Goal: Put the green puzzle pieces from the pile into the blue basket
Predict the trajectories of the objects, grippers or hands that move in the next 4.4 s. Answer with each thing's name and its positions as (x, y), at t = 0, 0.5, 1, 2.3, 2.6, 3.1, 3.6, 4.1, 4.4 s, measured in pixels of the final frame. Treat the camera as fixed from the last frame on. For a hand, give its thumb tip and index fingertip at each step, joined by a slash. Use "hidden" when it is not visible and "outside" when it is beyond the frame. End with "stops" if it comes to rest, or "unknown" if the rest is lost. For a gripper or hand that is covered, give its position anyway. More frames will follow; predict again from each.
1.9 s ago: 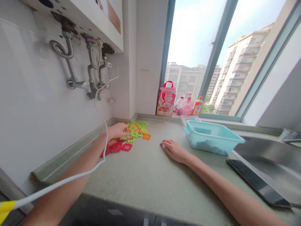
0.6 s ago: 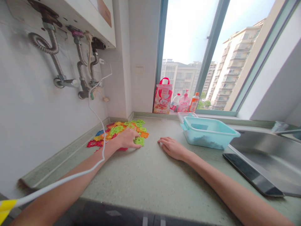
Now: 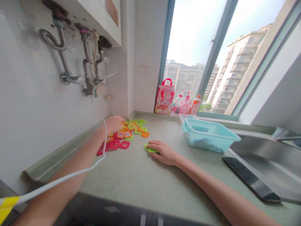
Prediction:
green puzzle piece: (150, 149) (152, 152) (155, 151) (161, 145) (161, 144) (160, 144) (166, 144) (206, 125) hidden
green puzzle piece: (120, 125) (121, 123) (119, 125) (147, 150) stops
left hand: (124, 123)/(126, 123) (124, 127)/(124, 124) (124, 124)/(120, 124) (152, 139)/(147, 140) (145, 136)/(141, 136) (145, 140)/(145, 143) (142, 139)/(142, 141) stops
right hand: (150, 155)/(145, 148) (152, 159)/(148, 149) (153, 158)/(150, 149) (158, 149)/(158, 144) (157, 145)/(159, 141) (156, 146)/(155, 142) (164, 145)/(160, 141) (203, 125)/(202, 122) (200, 128)/(199, 131)

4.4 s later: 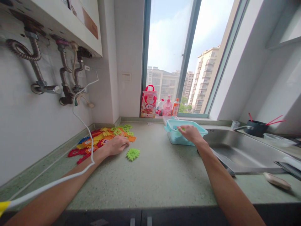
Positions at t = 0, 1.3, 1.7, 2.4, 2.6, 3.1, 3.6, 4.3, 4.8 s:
green puzzle piece: (133, 154) (144, 153) (148, 150) (179, 123) (178, 127) (178, 127) (176, 128) hidden hidden
left hand: (126, 145)/(128, 148) (110, 131)/(109, 133) (116, 143)/(115, 141) unknown
right hand: (178, 127)/(179, 130) (147, 157)/(140, 150) (150, 154)/(145, 149) (179, 126)/(178, 121) (179, 128)/(178, 125) (179, 129)/(179, 126) (186, 125)/(183, 120) (140, 158)/(134, 147) (142, 161)/(141, 156)

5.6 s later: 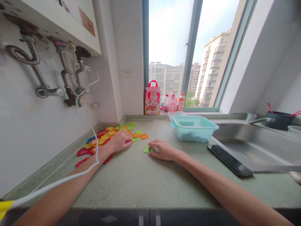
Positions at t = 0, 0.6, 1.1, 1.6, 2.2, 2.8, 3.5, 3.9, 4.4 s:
green puzzle piece: (148, 149) (147, 152) (147, 153) (149, 154) (183, 117) hidden hidden hidden hidden
green puzzle piece: (135, 139) (148, 145) (149, 151) (151, 153) (182, 115) hidden hidden hidden hidden
green puzzle piece: (139, 132) (139, 132) (139, 132) (139, 132) (139, 132) (140, 133) (153, 146) stops
orange puzzle piece: (144, 136) (144, 136) (144, 136) (139, 140) hidden hidden hidden hidden hidden
left hand: (133, 143)/(132, 143) (140, 157)/(144, 154) (141, 147)/(145, 139) (141, 145)/(138, 145) (139, 146)/(141, 138) (136, 143)/(141, 134) (137, 136)/(140, 131) (124, 132)/(122, 128) (125, 133)/(121, 130)
right hand: (150, 154)/(150, 151) (151, 149)/(148, 145) (149, 159)/(145, 153) (149, 160)/(147, 155) (180, 119)/(181, 116) (177, 122)/(176, 121) (153, 149)/(152, 144) stops

